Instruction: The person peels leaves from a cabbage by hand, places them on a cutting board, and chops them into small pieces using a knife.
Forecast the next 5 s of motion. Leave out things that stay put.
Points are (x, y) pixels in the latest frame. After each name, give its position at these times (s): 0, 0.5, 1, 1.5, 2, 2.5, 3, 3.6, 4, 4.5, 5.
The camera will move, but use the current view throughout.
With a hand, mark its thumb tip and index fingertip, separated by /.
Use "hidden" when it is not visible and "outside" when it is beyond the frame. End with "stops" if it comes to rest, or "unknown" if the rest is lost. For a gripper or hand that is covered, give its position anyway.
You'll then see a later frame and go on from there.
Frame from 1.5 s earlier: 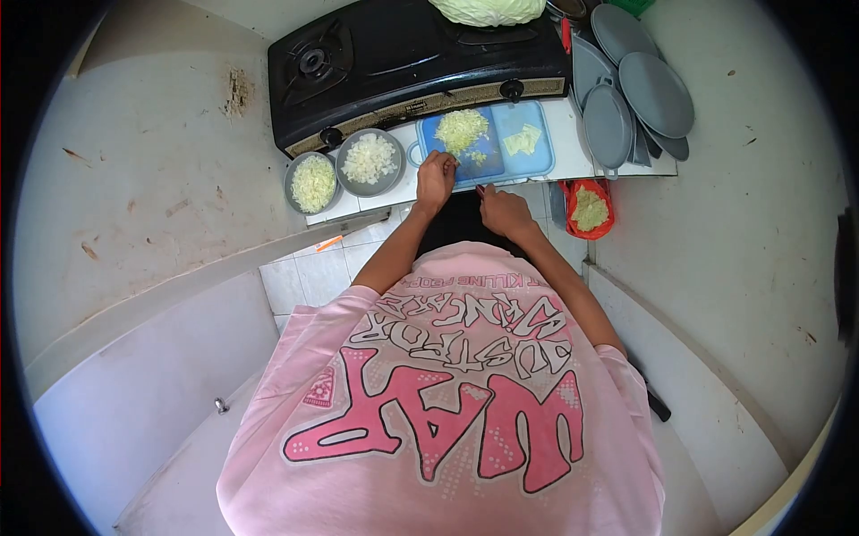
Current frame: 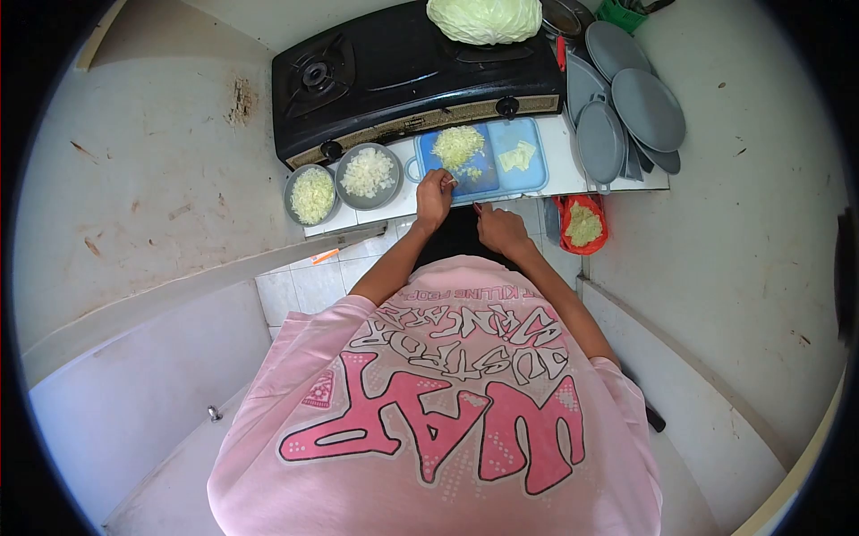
right hand: (483, 221)/(491, 218) (487, 226)/(494, 220) (489, 228)/(500, 223) (484, 225)/(492, 218) (490, 223)/(500, 216) (484, 224)/(494, 215) (481, 217)/(490, 208) (473, 213)/(482, 205) stops

